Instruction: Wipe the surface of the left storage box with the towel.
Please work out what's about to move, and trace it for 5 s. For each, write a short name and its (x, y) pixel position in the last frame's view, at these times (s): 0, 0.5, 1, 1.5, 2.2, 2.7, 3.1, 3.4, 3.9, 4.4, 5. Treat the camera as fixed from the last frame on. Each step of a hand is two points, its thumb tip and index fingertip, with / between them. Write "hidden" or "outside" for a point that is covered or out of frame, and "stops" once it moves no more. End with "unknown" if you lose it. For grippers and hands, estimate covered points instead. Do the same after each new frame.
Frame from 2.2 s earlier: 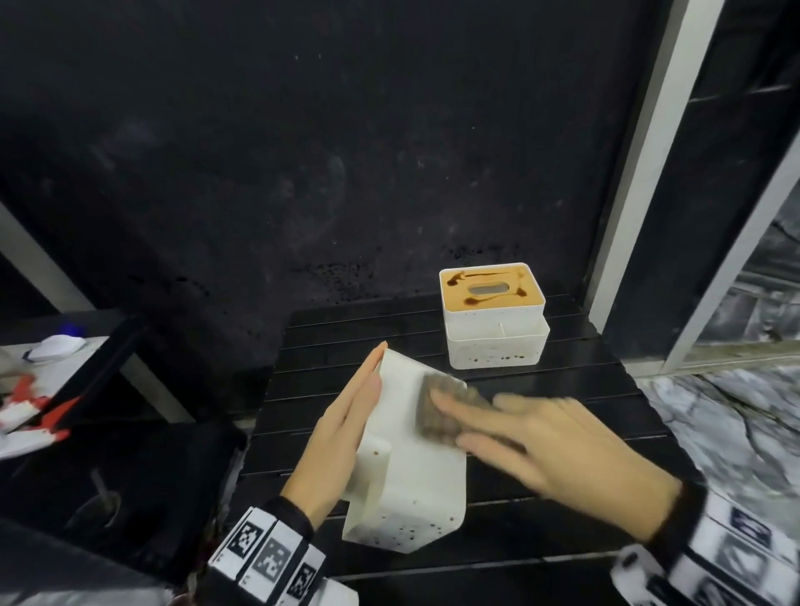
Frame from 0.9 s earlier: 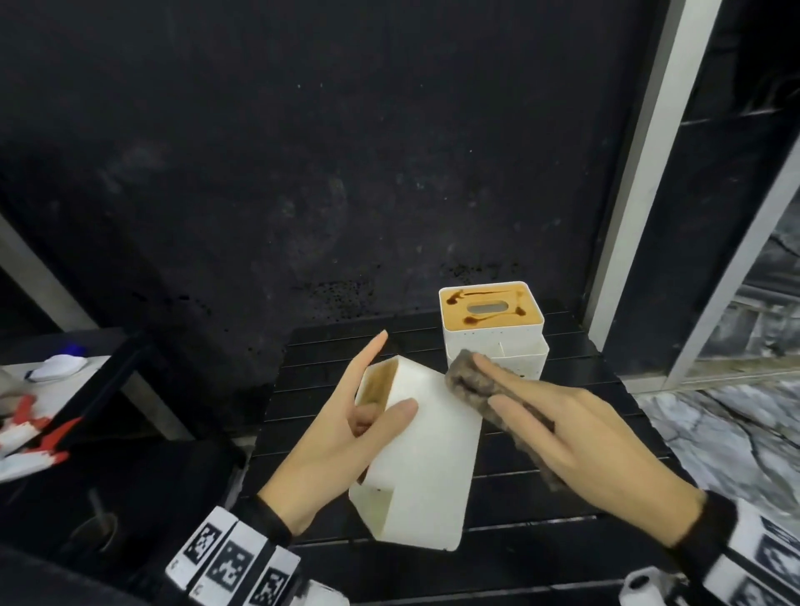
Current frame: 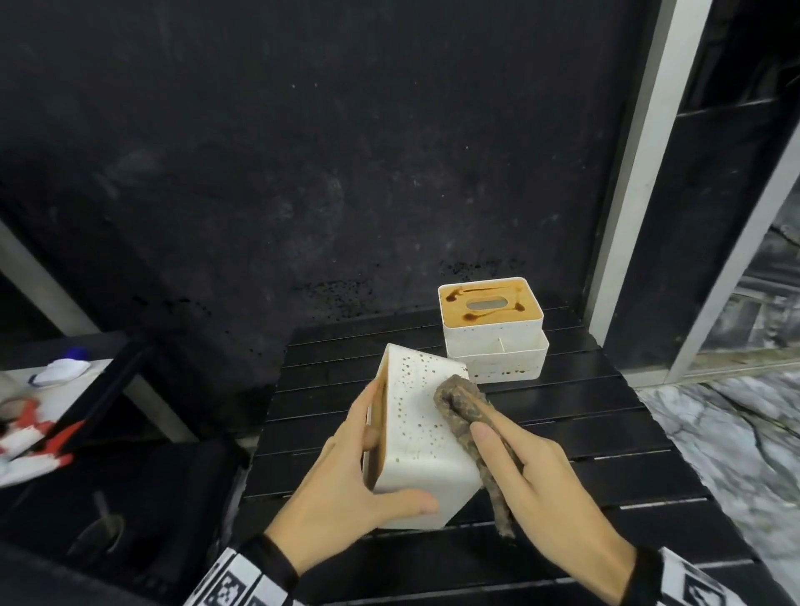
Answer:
gray-brown towel: (465, 415) (454, 405) (442, 455) (446, 437) (426, 471) (442, 455) (465, 434) (455, 456) (422, 422) (423, 382) (414, 435)
left hand: (442, 506)/(382, 369) (454, 499)/(388, 361) (441, 490)/(383, 360) stops
right hand: (477, 438)/(458, 406) (465, 449)/(439, 390) (460, 491)/(423, 432) (463, 469)/(432, 414) (443, 519)/(409, 450) (455, 494)/(423, 430) (475, 468)/(446, 411) (472, 490)/(435, 433) (434, 439)/(396, 403) (428, 393)/(402, 356) (431, 460)/(391, 421)

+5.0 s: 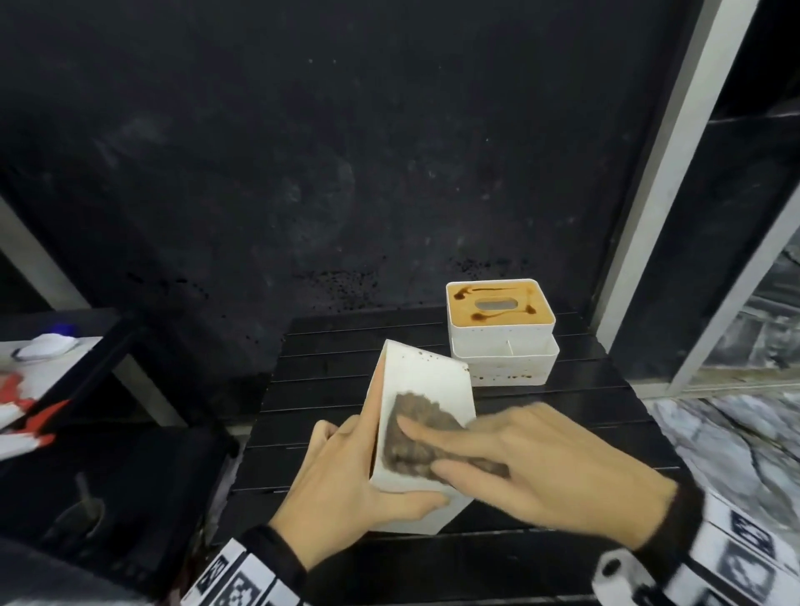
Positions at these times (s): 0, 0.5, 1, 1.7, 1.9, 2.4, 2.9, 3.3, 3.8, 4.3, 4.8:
gray-brown towel: (424, 439) (443, 426) (443, 416) (416, 352) (427, 388) (471, 382) (476, 370) (471, 427) (468, 423) (430, 409) (409, 418)
left hand: (449, 500)/(405, 367) (450, 501)/(416, 380) (446, 501)/(416, 385) (447, 497)/(396, 359) (446, 500)/(398, 360) (450, 498)/(409, 366) (445, 500)/(403, 362) (443, 498)/(401, 358) (444, 500)/(406, 363) (450, 500)/(409, 365) (444, 503)/(422, 434)
right hand: (442, 467)/(399, 422) (459, 453)/(419, 411) (455, 434)/(421, 397) (419, 367)/(395, 331) (439, 405)/(405, 369) (480, 406)/(453, 364) (477, 393)/(459, 346) (484, 462)/(453, 407) (477, 454)/(447, 396) (441, 436)/(418, 384) (419, 454)/(398, 400)

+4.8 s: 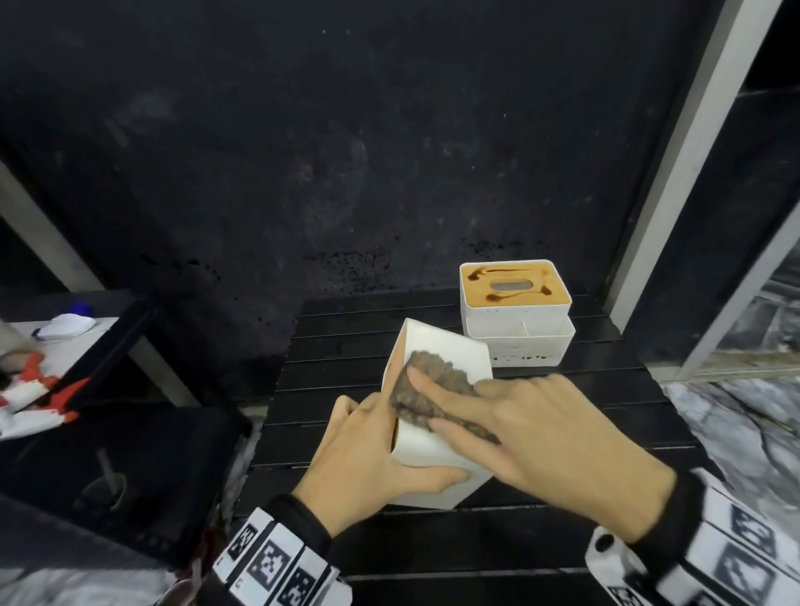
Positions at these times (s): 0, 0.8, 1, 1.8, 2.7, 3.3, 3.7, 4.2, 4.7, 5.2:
gray-brown towel: (431, 394) (475, 362) (472, 430) (497, 390) (488, 376) (517, 379) (501, 394) (457, 372) (432, 357) (437, 334)
left hand: (465, 476)/(441, 410) (463, 473)/(425, 345) (463, 475)/(418, 340) (458, 415)/(423, 325) (427, 352)/(400, 311) (445, 427)/(382, 322) (441, 462)/(385, 334) (462, 473)/(393, 337) (458, 470)/(381, 341) (462, 465)/(387, 335)
right hand: (442, 428)/(419, 376) (479, 387)/(453, 343) (488, 471)/(449, 416) (507, 429)/(481, 366) (487, 395)/(472, 341) (505, 367)/(495, 331) (486, 403)/(472, 355) (451, 407)/(440, 363) (442, 373)/(433, 323) (441, 348)/(444, 311)

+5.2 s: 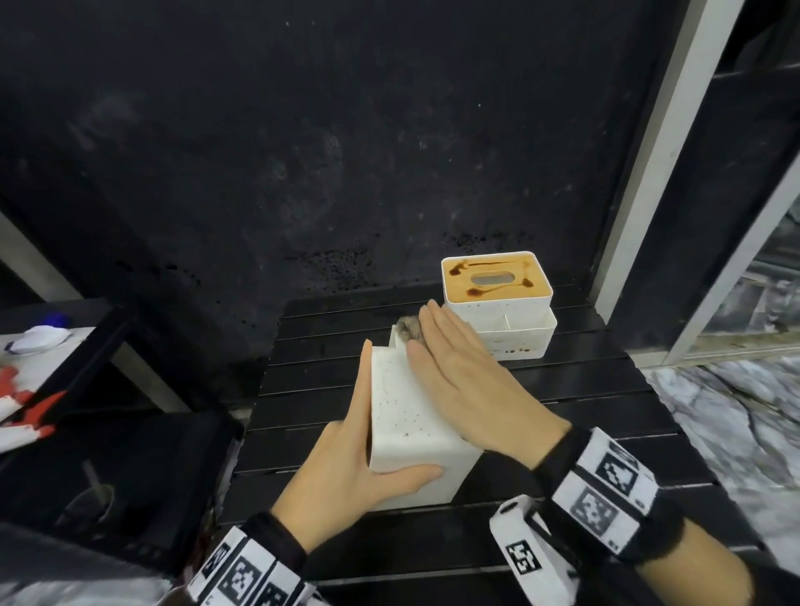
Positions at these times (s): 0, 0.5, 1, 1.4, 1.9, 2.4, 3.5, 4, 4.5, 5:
gray-brown towel: (411, 334) (405, 340) (398, 365) (400, 363) (397, 391) (402, 393) (405, 420) (408, 419) (416, 386) (407, 394)
left hand: (438, 466)/(360, 337) (436, 472)/(358, 338) (434, 471)/(357, 341) (434, 467)/(361, 340) (432, 465)/(364, 340) (431, 466)/(368, 339) (443, 467)/(367, 340) (439, 466)/(375, 342) (441, 464)/(373, 337) (439, 461)/(372, 335)
right hand: (414, 349)/(419, 309) (389, 357)/(412, 305) (381, 401)/(403, 323) (377, 405)/(400, 321) (380, 435)/(393, 340) (387, 447)/(402, 343) (387, 488)/(397, 358) (392, 476)/(398, 352) (397, 434)/(405, 332) (392, 440)/(398, 341)

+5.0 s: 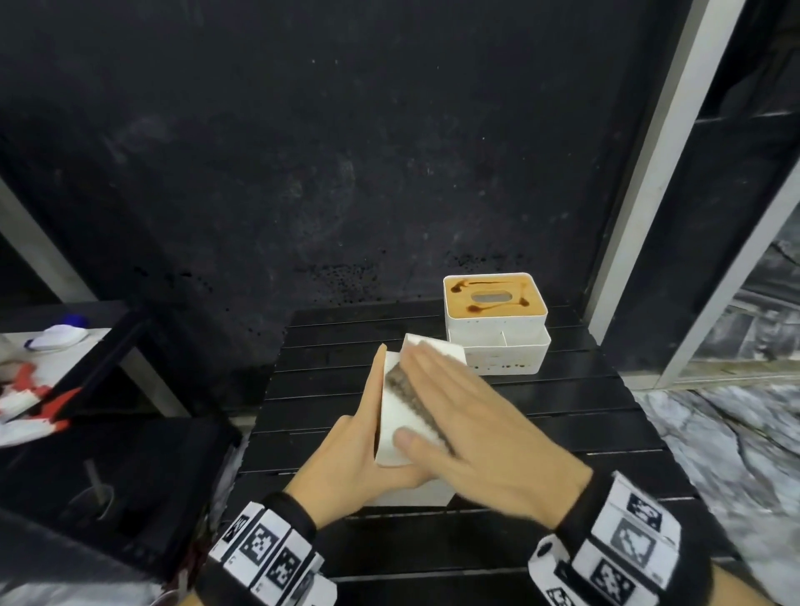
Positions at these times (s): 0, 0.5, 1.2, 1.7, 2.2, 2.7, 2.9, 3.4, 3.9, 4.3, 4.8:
gray-brown towel: (411, 397) (396, 398) (430, 353) (428, 373) (426, 381) (397, 405) (414, 403) (423, 356) (427, 355) (441, 375) (441, 380)
right hand: (397, 437)/(404, 349) (377, 445)/(393, 353) (407, 370)/(433, 317) (407, 397)/(429, 329) (409, 414)/(427, 335) (377, 450)/(396, 354) (395, 455)/(415, 357) (404, 379)/(426, 324) (406, 370)/(428, 319) (424, 376)/(440, 324) (435, 385)/(444, 331)

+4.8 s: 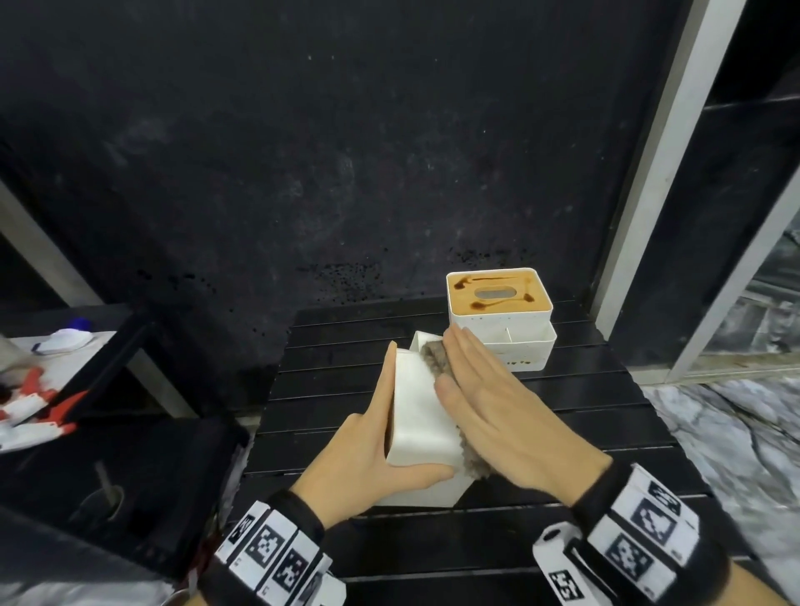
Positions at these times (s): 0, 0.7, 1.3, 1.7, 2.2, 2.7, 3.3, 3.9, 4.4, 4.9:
white tissue storage box: (432, 421) (425, 423) (432, 403) (423, 410) stops
gray-brown towel: (444, 379) (449, 385) (463, 357) (484, 366) (469, 393) (456, 382) (416, 346) (424, 330) (425, 330) (410, 331)
left hand: (453, 466)/(387, 338) (396, 397)/(379, 345) (426, 395)/(393, 334) (417, 449)/(366, 338) (419, 469)/(363, 350) (436, 472)/(379, 351) (433, 465)/(370, 350) stops
right hand: (437, 385)/(446, 329) (429, 385)/(441, 327) (462, 363)/(458, 310) (472, 354)/(467, 325) (465, 404)/(457, 361) (444, 391)/(442, 347) (392, 369)/(418, 315) (396, 345)/(427, 303) (396, 348)/(428, 306) (380, 350)/(412, 307)

